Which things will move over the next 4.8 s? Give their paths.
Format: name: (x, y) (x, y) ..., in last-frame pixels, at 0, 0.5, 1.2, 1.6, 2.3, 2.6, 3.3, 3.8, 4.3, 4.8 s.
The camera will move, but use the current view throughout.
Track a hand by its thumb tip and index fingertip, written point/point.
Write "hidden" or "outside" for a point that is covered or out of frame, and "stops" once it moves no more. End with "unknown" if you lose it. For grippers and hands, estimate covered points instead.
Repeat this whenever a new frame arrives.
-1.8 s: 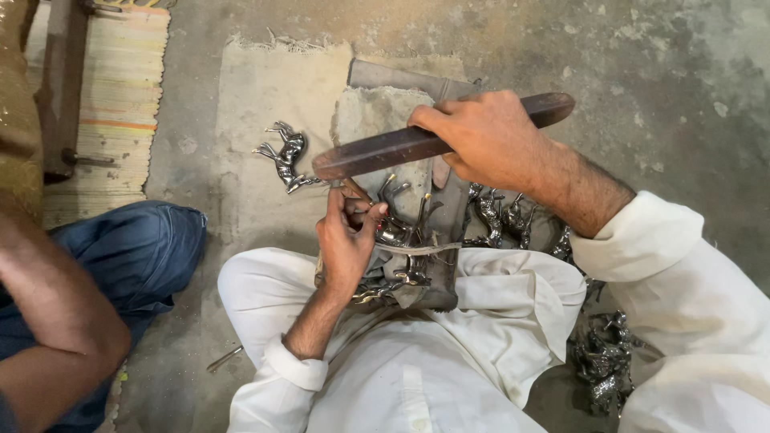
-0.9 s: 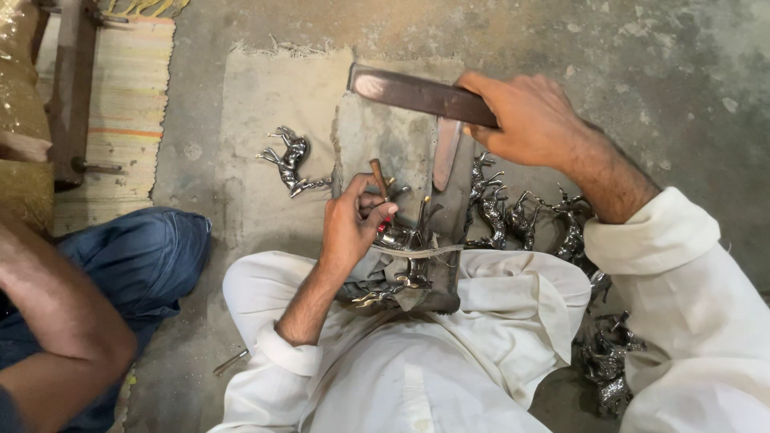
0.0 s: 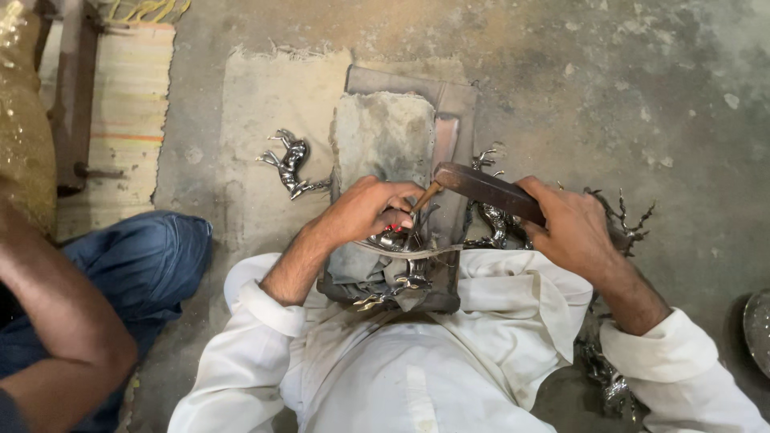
dark wooden mallet stick: (517, 202) (535, 206) (509, 216) (513, 168) (468, 110) (467, 118) (437, 140) (470, 157) (499, 198) (497, 176)
small wooden-handled chisel: (420, 203) (404, 183) (420, 201) (408, 190) (377, 187) (374, 192) (360, 205) (362, 180) (408, 201) (400, 195)
left hand: (412, 223)/(426, 196) (405, 213)/(402, 182) (402, 219)/(424, 195) (401, 213)/(404, 188) (390, 208)/(373, 190) (387, 209)/(368, 190) (378, 213)/(354, 208) (380, 202)/(364, 181) (401, 219)/(407, 195) (396, 216)/(395, 194)
right hand: (525, 223)/(519, 188) (509, 226)/(518, 207) (507, 232)/(510, 197) (499, 194)/(517, 171) (468, 130)/(452, 97) (464, 135)/(451, 100) (441, 157)/(421, 125) (467, 182)/(470, 151) (499, 216)/(498, 183) (493, 195)/(506, 170)

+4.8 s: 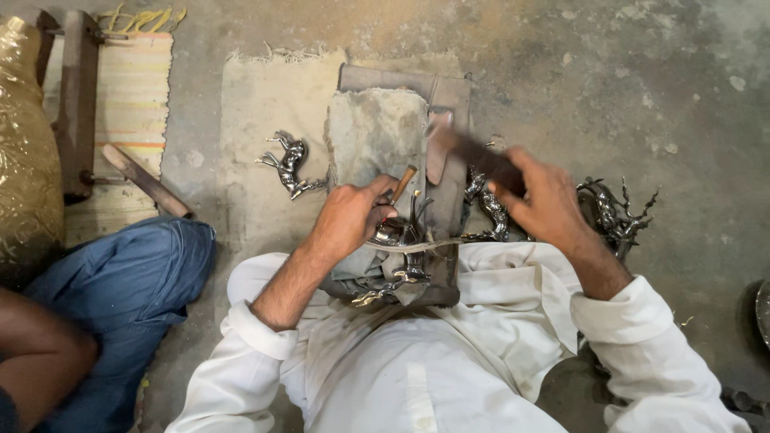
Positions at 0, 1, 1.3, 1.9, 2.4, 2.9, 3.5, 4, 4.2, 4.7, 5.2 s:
dark wooden mallet stick: (496, 168) (456, 132) (469, 139) (475, 180) (488, 179) (503, 167) (493, 222) (510, 226) (513, 224) (490, 211) (496, 137)
small wooden-handled chisel: (398, 191) (375, 197) (366, 199) (355, 186) (382, 194) (383, 192) (417, 202) (423, 215) (424, 213) (378, 188) (382, 185)
left hand: (395, 212)/(394, 190) (381, 212)/(368, 197) (382, 214)/(363, 207) (375, 208)/(363, 188) (387, 212)/(377, 191) (387, 216)/(377, 195) (410, 224)/(416, 200) (410, 229)/(427, 210) (411, 231)/(426, 211) (390, 208)/(378, 193) (393, 207)/(380, 192)
right hand: (492, 188)/(504, 162) (460, 147)/(449, 117) (464, 147)/(440, 128) (466, 206)/(472, 178) (473, 194)/(483, 167) (498, 182)/(480, 150) (476, 244)/(479, 220) (514, 241)/(521, 211) (518, 240)/(521, 209) (486, 230)/(494, 204) (487, 157)/(462, 120)

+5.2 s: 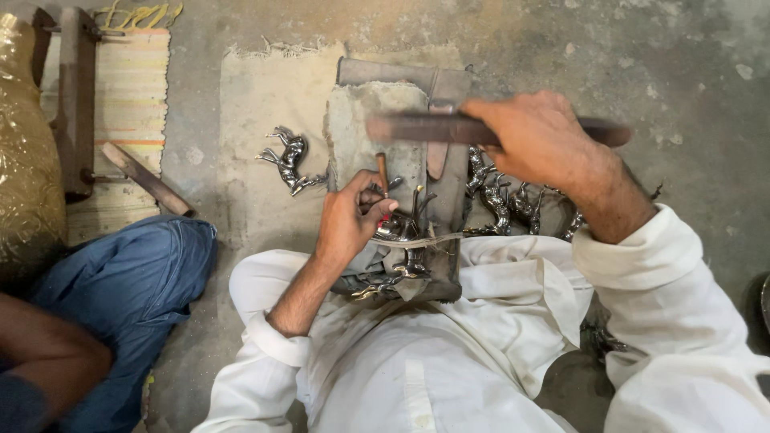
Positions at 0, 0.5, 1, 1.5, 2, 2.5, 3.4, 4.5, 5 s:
dark wooden mallet stick: (498, 130) (516, 160) (518, 185) (533, 207) (548, 238) (491, 257) (489, 271) (480, 204) (516, 229)
small wooden-handled chisel: (384, 180) (401, 185) (416, 198) (421, 210) (426, 229) (350, 175) (333, 247) (323, 193) (301, 218)
left hand: (394, 202)/(382, 187) (402, 210)/(397, 185) (407, 218)/(414, 197) (404, 223)/(426, 206) (396, 232)/(431, 222) (357, 196)/(357, 177) (361, 231)/(366, 230) (326, 179)/(340, 202) (309, 220)/(308, 208)
right hand: (490, 151)/(464, 113) (513, 175)/(496, 146) (514, 201)/(509, 169) (516, 217)/(532, 193) (527, 240)/(546, 223) (482, 255)/(476, 248) (458, 286)/(467, 260) (451, 213)/(461, 211) (508, 230)/(503, 223)

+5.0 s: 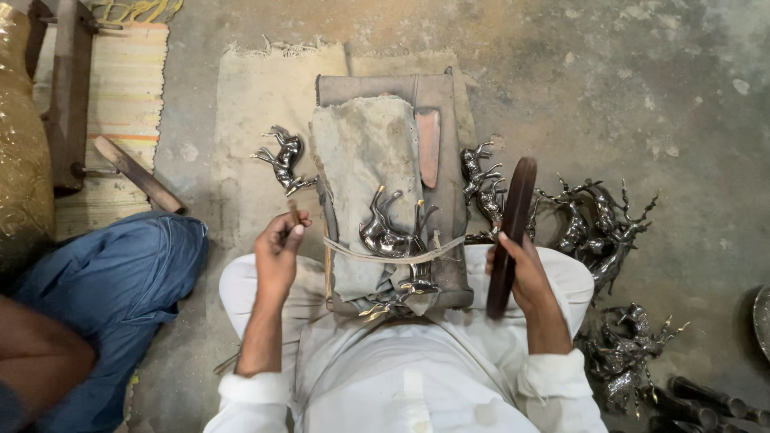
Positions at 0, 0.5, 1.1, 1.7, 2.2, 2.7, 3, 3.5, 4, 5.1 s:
dark wooden mallet stick: (511, 236) (493, 233) (399, 157) (428, 119) (461, 127) (479, 109) (507, 158) (515, 202) (506, 242) (507, 252)
small wooden-handled chisel: (295, 219) (338, 202) (338, 212) (352, 199) (365, 194) (374, 195) (385, 200) (403, 211) (413, 224) (421, 225)
left hand: (303, 222)/(302, 209) (359, 215)/(346, 199) (363, 216)/(342, 220) (372, 213)/(352, 200) (379, 213)/(362, 195) (383, 216)/(370, 193) (392, 221)/(380, 200) (397, 230)/(406, 207) (395, 238)/(410, 220) (401, 242)/(418, 223)
right hand: (502, 237)/(498, 229) (485, 243)/(471, 231) (406, 173)/(383, 138) (431, 134)/(407, 105) (466, 146)/(442, 118) (480, 146)/(492, 115) (503, 172)/(487, 145) (507, 217)/(519, 197) (499, 250)/(507, 235) (480, 264)/(495, 255)

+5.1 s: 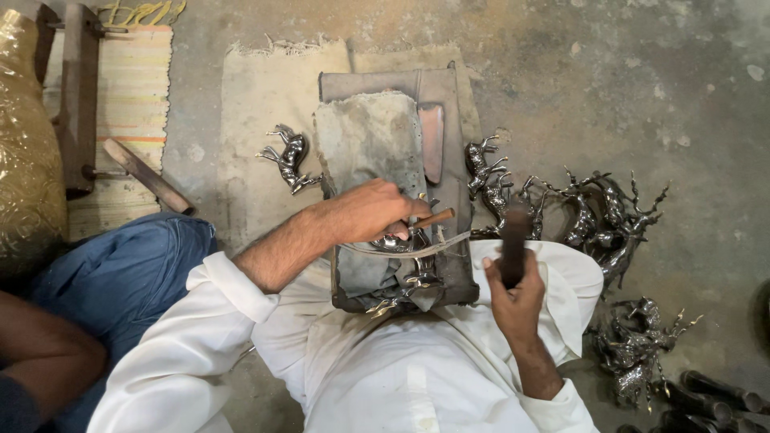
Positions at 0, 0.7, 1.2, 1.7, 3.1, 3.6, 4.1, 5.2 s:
dark wooden mallet stick: (514, 247) (489, 257) (478, 168) (513, 170) (525, 250) (478, 246) (456, 246) (449, 180)
small wooden-handled chisel: (426, 221) (388, 180) (360, 201) (392, 196) (424, 233) (452, 276) hidden hidden
left hand: (406, 238)/(423, 219) (391, 208)/(385, 184) (377, 216)/(361, 206) (395, 217)/(386, 192) (405, 242)/(428, 226) (466, 290)/(498, 259) outside/(458, 423) (376, 223)/(359, 223)
right hand: (487, 259)/(502, 250) (483, 277)/(493, 260) (467, 175)/(480, 148) (511, 185)/(489, 148) (498, 257)/(513, 248) (466, 272)/(476, 248) (448, 271)/(455, 256) (447, 190)/(435, 155)

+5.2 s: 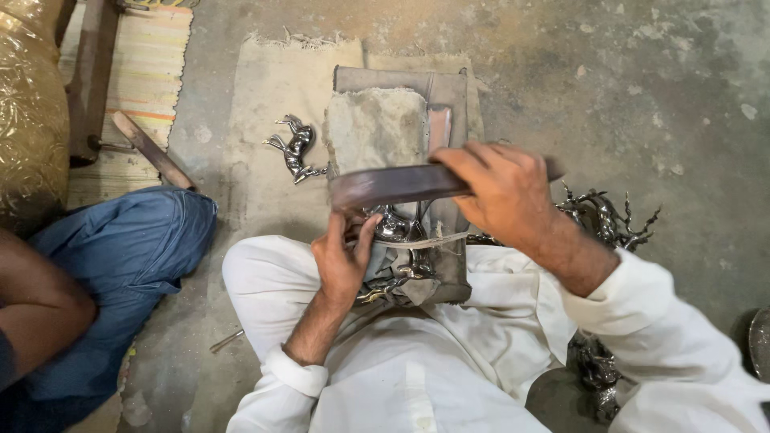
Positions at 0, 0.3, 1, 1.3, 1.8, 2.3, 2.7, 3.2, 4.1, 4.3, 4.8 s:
dark wooden mallet stick: (451, 180) (489, 149) (505, 162) (525, 205) (536, 218) (508, 251) (507, 258) (457, 188) (504, 240) (536, 245) (513, 253)
small wooden-handled chisel: hidden (368, 208) (399, 199) (409, 207) (413, 211) (419, 228) (379, 193) (394, 203) (420, 219) (419, 223) (423, 225)
left hand: (376, 219)/(358, 217) (386, 214)/(371, 199) (397, 216)/(397, 193) (403, 223)/(409, 199) (402, 226)/(410, 207) (403, 233)/(421, 220) (387, 212)/(385, 192) (375, 223)/(360, 212) (407, 232)/(417, 215) (399, 230)/(418, 218) (405, 231)/(422, 215)
right hand: (448, 190)/(440, 154) (470, 155)/(447, 132) (513, 185)/(510, 153) (519, 220)/(513, 185) (514, 233)/(532, 217) (511, 266)/(514, 238) (501, 270)/(503, 240) (471, 200)/(444, 170) (494, 252)/(506, 234) (513, 245)/(533, 233) (510, 271)/(515, 238)

